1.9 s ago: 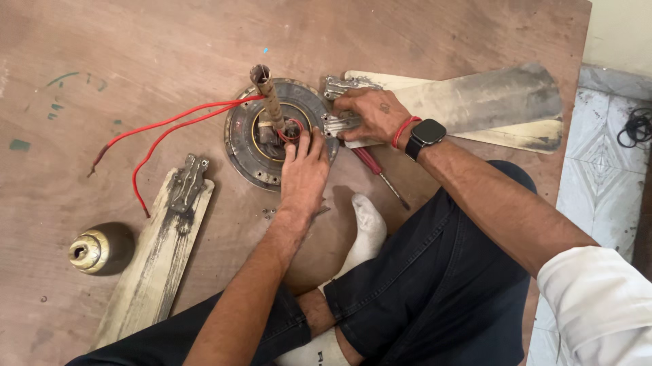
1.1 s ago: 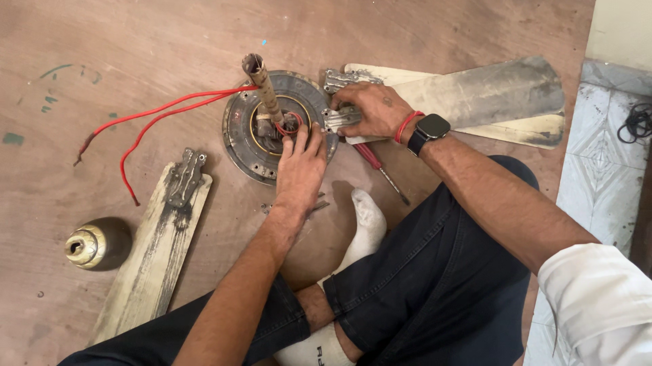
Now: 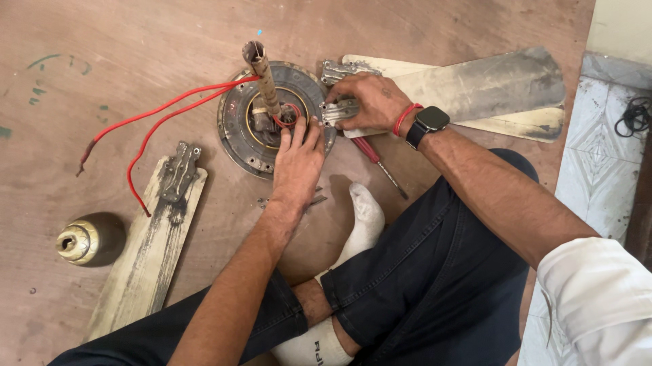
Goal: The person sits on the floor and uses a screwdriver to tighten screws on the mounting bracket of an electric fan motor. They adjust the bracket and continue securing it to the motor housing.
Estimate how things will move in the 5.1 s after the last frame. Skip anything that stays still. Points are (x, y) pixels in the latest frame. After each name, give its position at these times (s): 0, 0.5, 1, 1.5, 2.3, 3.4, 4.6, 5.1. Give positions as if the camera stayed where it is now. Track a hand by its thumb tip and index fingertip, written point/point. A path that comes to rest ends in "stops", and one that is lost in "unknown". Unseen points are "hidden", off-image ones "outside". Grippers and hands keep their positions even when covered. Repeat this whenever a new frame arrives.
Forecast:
grey-stained cream fan blade with metal bracket: (454, 91) (455, 91) (453, 90) (452, 91) (451, 92) (453, 108) (454, 107) (449, 112)
right hand: (341, 127)/(331, 102) (341, 126)/(331, 100) (341, 126)/(331, 100) (340, 125)/(331, 99) (339, 125)/(329, 99) (341, 127)/(331, 100) (340, 129)/(335, 102) (338, 185)/(338, 179)

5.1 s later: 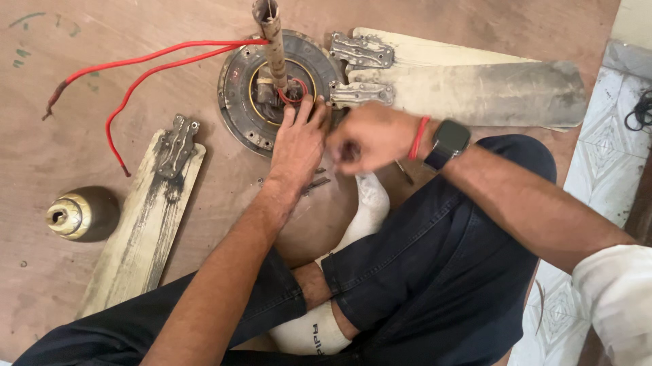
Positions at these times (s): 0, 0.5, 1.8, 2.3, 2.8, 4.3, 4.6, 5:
small metal screw: hidden hidden hidden (334, 78) (334, 86) (333, 94) stops
right hand: (342, 168)/(342, 161) (305, 212)/(293, 207) (344, 179)/(333, 171) (345, 80)/(331, 70) (342, 86)/(334, 77) (336, 88)/(333, 79) (339, 87)/(336, 77) (333, 89)/(341, 82)

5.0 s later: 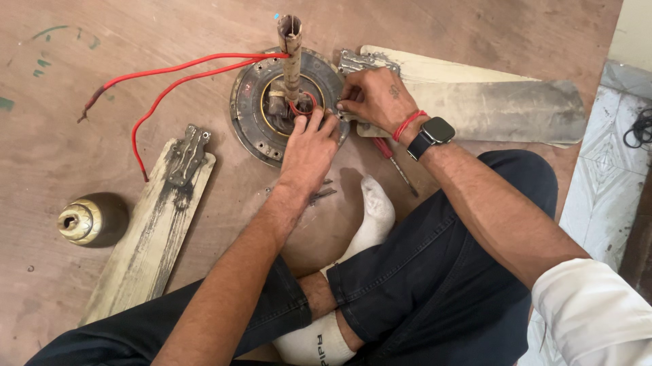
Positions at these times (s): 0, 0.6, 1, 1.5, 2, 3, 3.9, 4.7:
right hand: (340, 104)/(348, 97) (349, 101)/(344, 92) (343, 102)/(346, 93) (347, 102)/(343, 92) (344, 103)/(347, 95) (345, 104)/(347, 95) (352, 98)/(346, 88) (357, 106)/(350, 93)

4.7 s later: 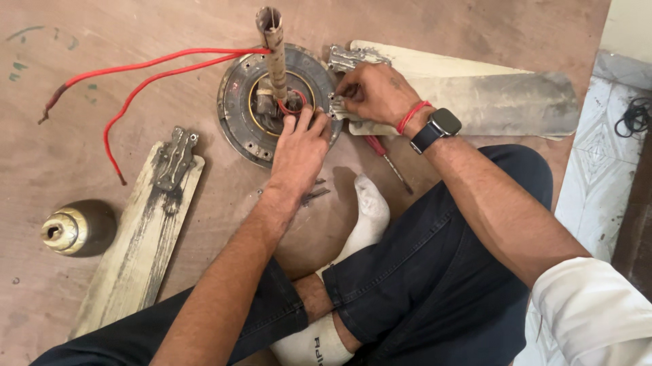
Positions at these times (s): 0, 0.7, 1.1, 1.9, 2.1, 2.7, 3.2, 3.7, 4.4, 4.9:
right hand: (348, 103)/(341, 90) (339, 96)/(336, 87) (349, 93)/(343, 87) (347, 120)/(347, 95) stops

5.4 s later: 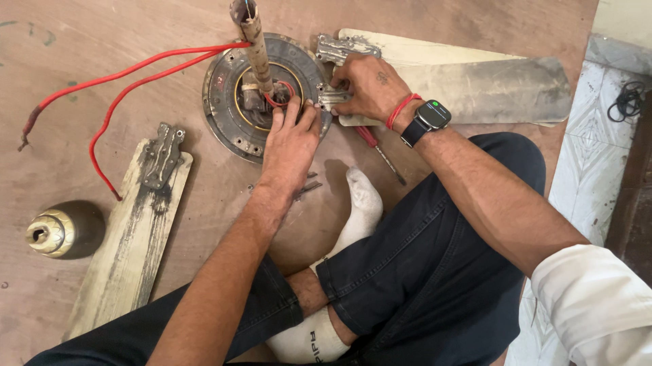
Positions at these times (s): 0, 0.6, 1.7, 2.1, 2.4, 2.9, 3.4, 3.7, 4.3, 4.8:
right hand: (337, 112)/(335, 86) (336, 111)/(335, 86) (337, 111)/(337, 87) (337, 111)/(336, 86) (336, 108)/(336, 85) (329, 84)/(325, 76) (326, 88)/(322, 79) stops

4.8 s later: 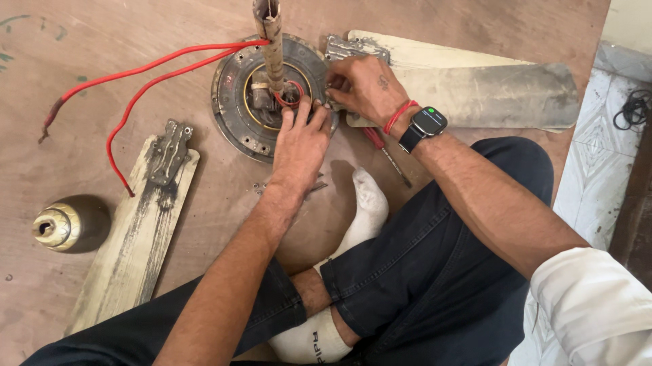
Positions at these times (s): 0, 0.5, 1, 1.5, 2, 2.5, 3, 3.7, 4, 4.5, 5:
right hand: (332, 91)/(332, 83) (333, 92)/(332, 83) (334, 92)/(331, 83) (334, 91)/(331, 81) (332, 92)/(331, 83) (335, 90)/(334, 80) (331, 93)/(330, 81) (338, 90)/(330, 80) (336, 91)/(331, 81) (337, 88)/(336, 79) (340, 107)/(339, 82)

